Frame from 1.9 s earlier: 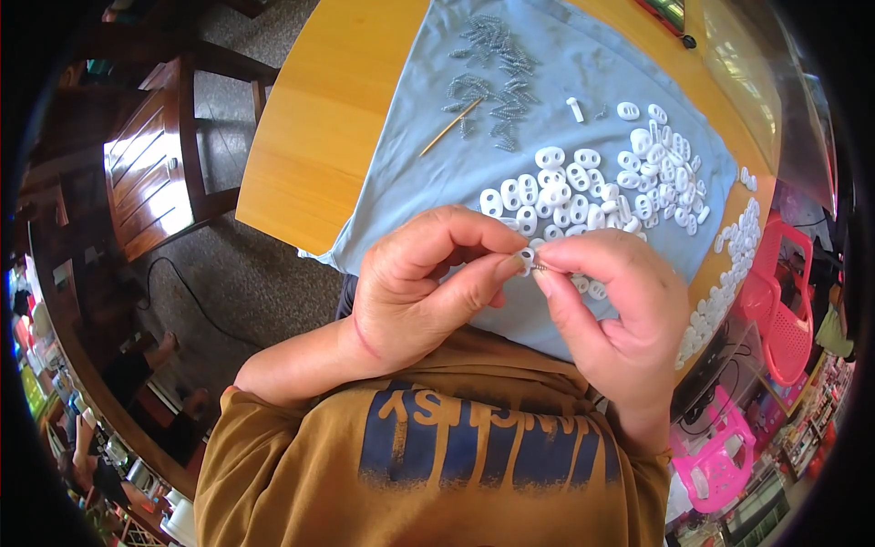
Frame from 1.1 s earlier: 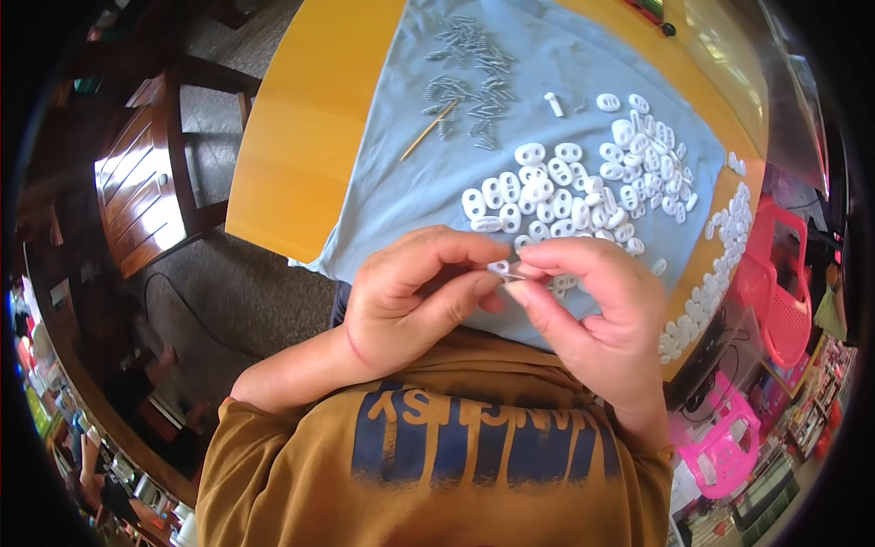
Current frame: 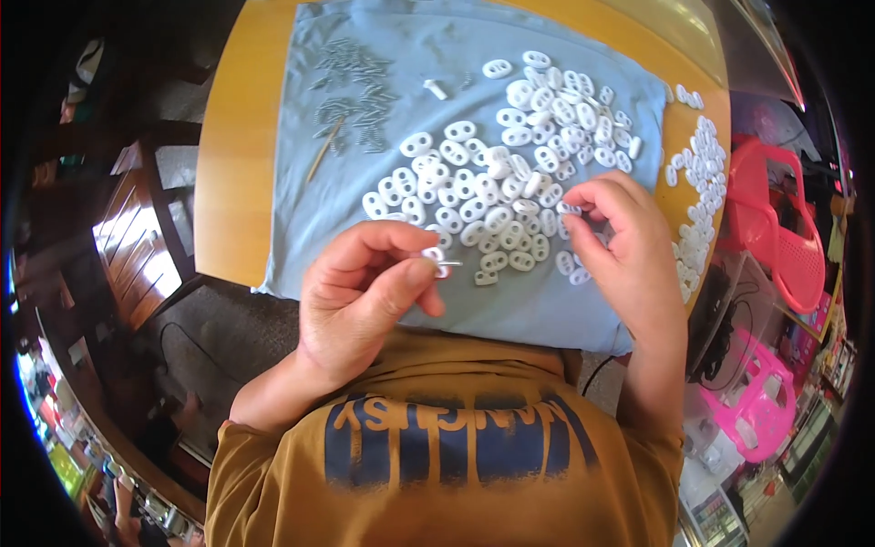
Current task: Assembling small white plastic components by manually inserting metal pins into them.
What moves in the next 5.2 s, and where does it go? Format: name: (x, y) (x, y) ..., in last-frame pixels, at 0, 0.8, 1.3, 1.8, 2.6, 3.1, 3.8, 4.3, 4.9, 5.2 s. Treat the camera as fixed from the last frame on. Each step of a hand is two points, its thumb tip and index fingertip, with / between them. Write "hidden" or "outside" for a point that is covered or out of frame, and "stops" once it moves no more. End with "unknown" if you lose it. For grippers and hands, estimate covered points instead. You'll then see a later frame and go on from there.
small white plastic cord-lock insert: (435, 261) (479, 269) (493, 260) (491, 254) (497, 258) (500, 267) hidden hidden hidden hidden
small metal spring pin: (450, 263) (498, 274) (511, 261) (508, 253) hidden hidden hidden hidden hidden hidden
white oval two-hole plastic housing: (569, 209) (564, 238) (530, 252) (526, 247) (512, 246) (512, 260) (509, 278) (507, 260) hidden hidden
left hand: (418, 271)/(425, 241) (459, 285)/(474, 241) (476, 270)/(484, 240) (477, 265)/(481, 240) (482, 281)/(494, 212) (479, 292)/(505, 232) (490, 298)/(500, 260) (479, 269)/(501, 242) unknown
right hand: (575, 220)/(579, 203) (571, 242)/(565, 209) (545, 266)/(533, 219) (531, 264)/(528, 220) (501, 278)/(505, 198) (511, 282)/(502, 205) (510, 289)/(500, 235) (501, 291)/(511, 221) (487, 333)/(481, 311) (482, 329)/(480, 308)

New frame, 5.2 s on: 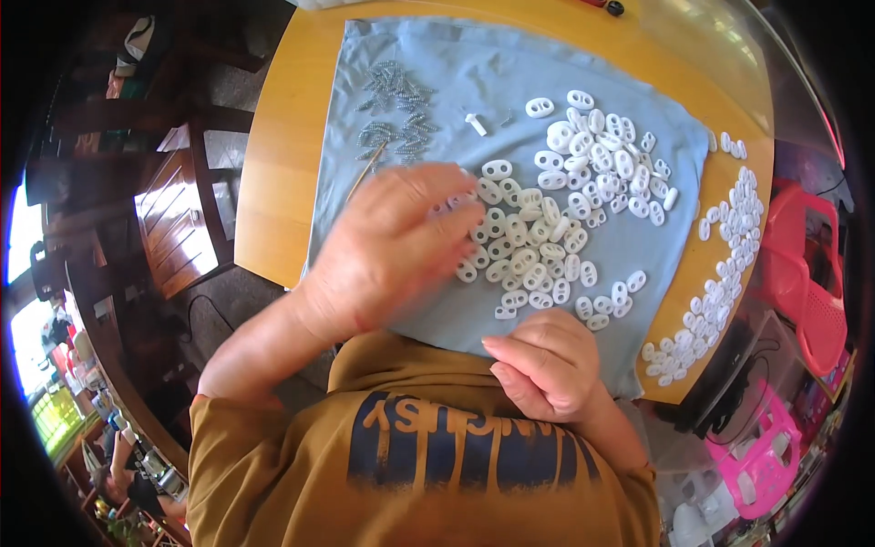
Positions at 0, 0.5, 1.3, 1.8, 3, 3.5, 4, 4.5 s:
small white plastic cord-lock insert: hidden hidden (478, 265) (509, 327) (412, 279) (402, 270) (424, 262) (456, 275)
small metal spring pin: hidden hidden hidden hidden hidden hidden (439, 273) (466, 286)
left hand: (448, 245)/(474, 210) (426, 241)/(447, 223) (455, 309)/(475, 286) (481, 333)/(486, 323) (399, 285)/(391, 274) (391, 283)/(383, 267) (403, 267)/(422, 246) (439, 286)/(451, 267)
right hand: (495, 358)/(495, 341) (499, 356)/(497, 340) (499, 364)/(497, 348) (507, 334)/(512, 307) (409, 177)/(403, 168) (408, 184)/(405, 183) (450, 281)/(449, 254) (479, 292)/(478, 273)

